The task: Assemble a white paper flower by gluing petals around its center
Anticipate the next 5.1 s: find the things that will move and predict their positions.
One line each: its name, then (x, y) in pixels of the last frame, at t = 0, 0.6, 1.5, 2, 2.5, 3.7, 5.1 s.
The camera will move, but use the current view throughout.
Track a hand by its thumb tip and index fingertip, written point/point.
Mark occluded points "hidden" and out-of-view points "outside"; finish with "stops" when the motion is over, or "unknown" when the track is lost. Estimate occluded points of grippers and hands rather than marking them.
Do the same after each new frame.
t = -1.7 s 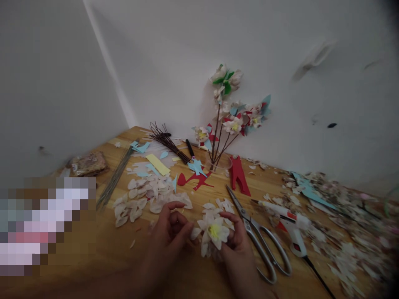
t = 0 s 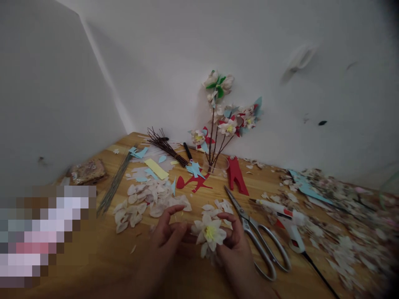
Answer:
white paper flower with yellow center: (209, 233) (211, 233) (211, 234) (211, 230) (212, 228) (218, 233) (220, 230)
left hand: (189, 219)/(184, 207) (199, 229)/(185, 209) (191, 226)/(185, 209) (195, 234)/(184, 208) (194, 242)/(186, 209) (191, 236)/(199, 224) (186, 227)/(195, 215)
right hand: (203, 239)/(218, 219) (210, 238)/(223, 218) (210, 236)/(221, 217) (211, 234)/(220, 215) (214, 232)/(221, 215) (220, 234)/(234, 225) (218, 234)/(234, 224)

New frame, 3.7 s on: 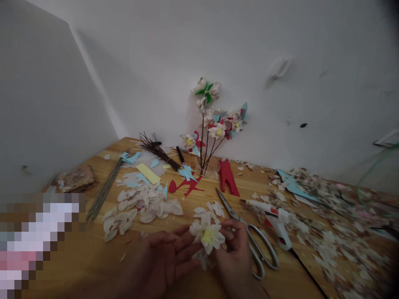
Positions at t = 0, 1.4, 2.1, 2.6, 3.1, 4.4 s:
white paper flower with yellow center: (208, 235) (210, 233) (217, 219) (219, 224) (200, 248) (210, 239)
left hand: (180, 240)/(189, 228) (175, 231)/(185, 219) (192, 258)/(202, 239) (203, 296)/(203, 287) (192, 252)/(199, 252) (190, 257)/(193, 226)
right hand: (209, 236)/(223, 226) (208, 237)/(223, 226) (210, 228)/(222, 219) (210, 236)/(218, 223) (190, 253)/(205, 230) (206, 245)/(218, 223)

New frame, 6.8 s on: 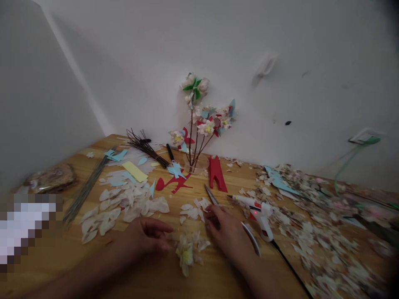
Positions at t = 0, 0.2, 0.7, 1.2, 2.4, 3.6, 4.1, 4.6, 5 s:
small white paper petal: hidden hidden hidden hidden (174, 232) (178, 224) (181, 234) (181, 232) (179, 236)
left hand: (171, 247)/(171, 232) (174, 249)/(174, 232) (163, 216)/(163, 219) (160, 219)/(165, 219) (169, 233)/(171, 221) (167, 230)/(166, 213) (178, 246)/(183, 249) unknown
right hand: (212, 220)/(204, 214) (210, 219)/(204, 210) (205, 220)/(199, 214) (209, 213)/(205, 201) (178, 236)/(186, 222) (178, 234)/(186, 219) (184, 232)/(185, 222) (184, 229)/(187, 219) (185, 227)/(189, 218)

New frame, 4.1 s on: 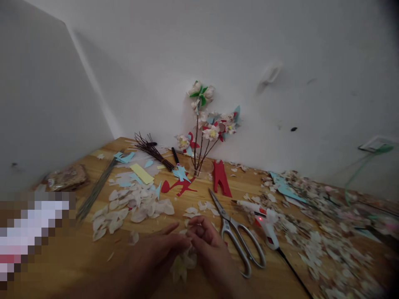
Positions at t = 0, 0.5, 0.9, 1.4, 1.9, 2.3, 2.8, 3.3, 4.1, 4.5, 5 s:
white and red hot glue gun: (261, 215) (261, 215) (261, 215) (261, 215) (261, 215) (261, 215) (264, 211) (252, 222) (226, 247) stops
small white paper petal: (188, 235) (187, 234) (185, 237) (180, 234) (171, 220) (173, 224) (176, 228) (177, 228) (179, 232) stops
right hand: (190, 233)/(191, 224) (191, 231)/(193, 221) (191, 228)/(194, 220) (196, 225)/(196, 220) (235, 255)/(224, 236) (276, 235)/(281, 241) (253, 214)/(251, 211) unknown

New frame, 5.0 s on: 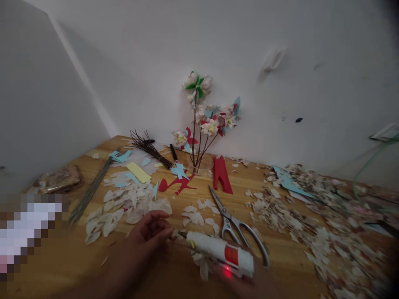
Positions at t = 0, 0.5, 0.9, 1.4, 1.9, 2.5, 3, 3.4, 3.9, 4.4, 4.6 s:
white paper flower with yellow center: (201, 261) (201, 261) (201, 261) (201, 261) (201, 261) (203, 250) (192, 241) (188, 241) (187, 243) stops
white and red hot glue gun: (223, 253) (224, 250) (269, 213) (273, 217) (275, 220) stops
small white paper petal: (174, 234) (178, 236) (172, 231) (171, 231) (169, 228) (169, 228) (175, 239) (177, 241) stops
left hand: (172, 226)/(168, 217) (172, 228)/(168, 219) (171, 224)/(166, 216) (170, 224)/(165, 216) (169, 220)/(164, 215) (167, 222)/(164, 215) (173, 235)/(167, 222) (174, 237)/(167, 226) (174, 239)/(168, 226) stops
right hand: (210, 265)/(205, 249) (213, 259)/(208, 246) (258, 217)/(255, 214) (280, 227)/(282, 221) (236, 280)/(223, 231) (203, 256)/(203, 233) (199, 238)/(201, 229) (194, 240)/(200, 229) (192, 242)/(200, 231) stops

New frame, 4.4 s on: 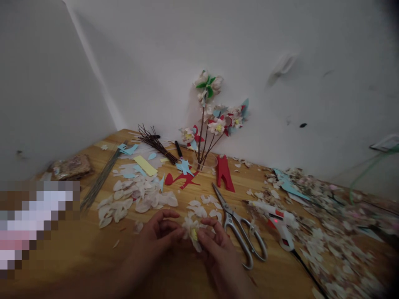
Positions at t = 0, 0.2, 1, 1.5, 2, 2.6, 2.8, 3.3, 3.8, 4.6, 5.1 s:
white paper flower with yellow center: (193, 232) (193, 232) (197, 226) (201, 223) (204, 223) (199, 230) (196, 232) (192, 228) (192, 227) (188, 241) (192, 248)
left hand: (186, 228)/(177, 216) (186, 227)/(178, 216) (179, 217)/(180, 211) (184, 239)/(172, 206) (185, 243)/(173, 204) (187, 231)/(178, 207) (185, 229)/(179, 208) (183, 236)/(179, 209) (187, 238)/(180, 211) (183, 237)/(183, 216) (181, 255)/(189, 222)
right hand: (200, 229)/(204, 223) (199, 230)/(204, 224) (201, 226)/(211, 222) (205, 222)/(215, 222) (206, 221)/(216, 224) (206, 230)/(211, 226) (202, 232)/(209, 229) (199, 233)/(207, 228) (205, 232)/(209, 226) (250, 215)/(250, 215) (228, 231)/(227, 233)

